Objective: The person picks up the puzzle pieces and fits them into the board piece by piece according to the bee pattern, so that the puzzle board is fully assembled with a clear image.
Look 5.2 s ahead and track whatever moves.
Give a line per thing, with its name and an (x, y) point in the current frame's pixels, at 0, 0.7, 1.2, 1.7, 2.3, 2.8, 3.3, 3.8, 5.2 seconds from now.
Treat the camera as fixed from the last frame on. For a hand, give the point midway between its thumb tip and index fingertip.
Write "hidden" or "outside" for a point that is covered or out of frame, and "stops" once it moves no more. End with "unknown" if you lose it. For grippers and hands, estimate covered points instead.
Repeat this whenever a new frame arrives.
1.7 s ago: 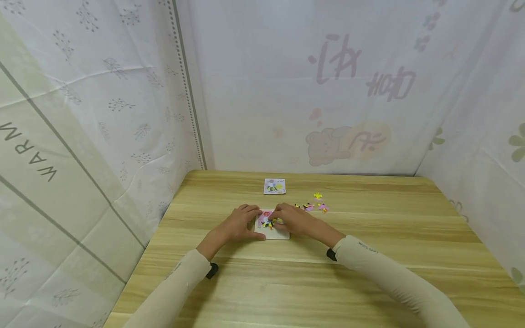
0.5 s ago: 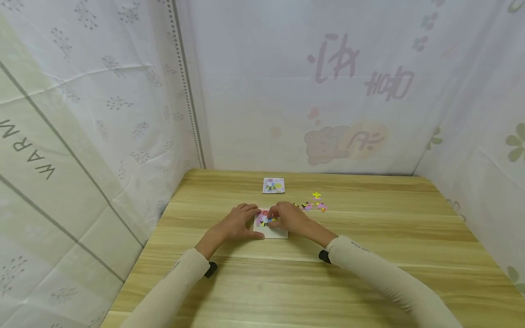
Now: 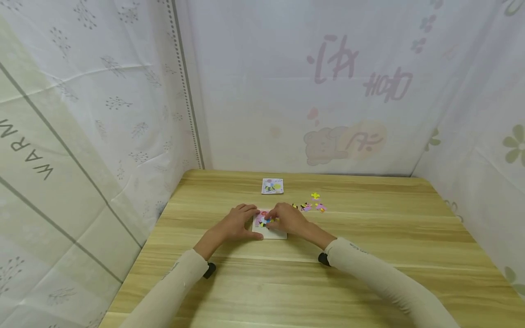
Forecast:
yellow cross-shaped puzzle piece: (315, 196) (315, 196) (315, 196) (315, 195) (315, 194) (316, 193) (315, 194) (315, 196) (299, 203)
right hand: (260, 225) (263, 224) (268, 217) (290, 201) (309, 196) (311, 195) (311, 196) (310, 197) (295, 206)

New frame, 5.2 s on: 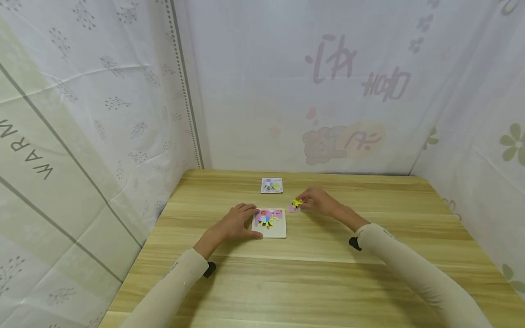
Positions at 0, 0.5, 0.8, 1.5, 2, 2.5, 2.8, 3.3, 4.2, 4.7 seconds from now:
yellow cross-shaped puzzle piece: (298, 202) (287, 211) (282, 216) (275, 222) stops
right hand: (294, 205) (283, 212) (280, 217) (273, 225) (271, 226) (272, 226) (274, 221) (285, 211) stops

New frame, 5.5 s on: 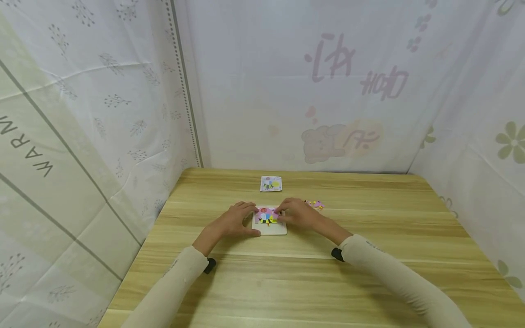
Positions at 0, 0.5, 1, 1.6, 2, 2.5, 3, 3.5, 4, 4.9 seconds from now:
pink corner puzzle piece with black marks: (276, 214) (265, 221) (259, 224) stops
right hand: (270, 218) (260, 226) (254, 230) (253, 231) (252, 231) (251, 232) (251, 234) (251, 232) (252, 232) (272, 212)

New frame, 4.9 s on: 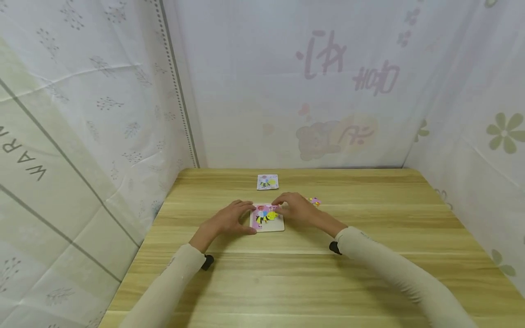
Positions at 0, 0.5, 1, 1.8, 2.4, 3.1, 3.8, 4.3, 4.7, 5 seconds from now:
pink puzzle piece with bee stripes: (301, 201) (301, 201) (300, 203) (292, 205) (278, 212) (265, 219) stops
right hand: (269, 209) (292, 198) (298, 201) (289, 207) (274, 215) (263, 223) (260, 226) (261, 226) (262, 224) (271, 217)

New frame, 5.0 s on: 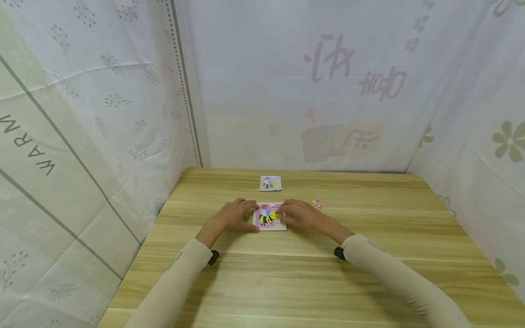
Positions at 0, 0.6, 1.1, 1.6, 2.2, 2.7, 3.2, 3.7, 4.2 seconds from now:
pink puzzle piece with orange flower: (318, 204) (318, 204) (317, 203) (316, 205) (309, 210) (304, 212) (299, 215) (291, 216) (286, 217)
right hand: (274, 218) (299, 205) (312, 204) (309, 207) (303, 212) (297, 215) (292, 217) (286, 218) (280, 219)

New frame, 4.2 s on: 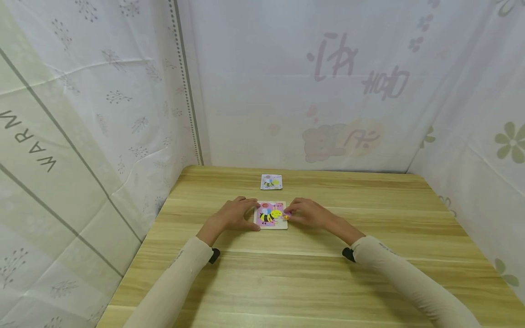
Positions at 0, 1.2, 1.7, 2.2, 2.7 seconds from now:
right hand: (281, 218) (273, 225) stops

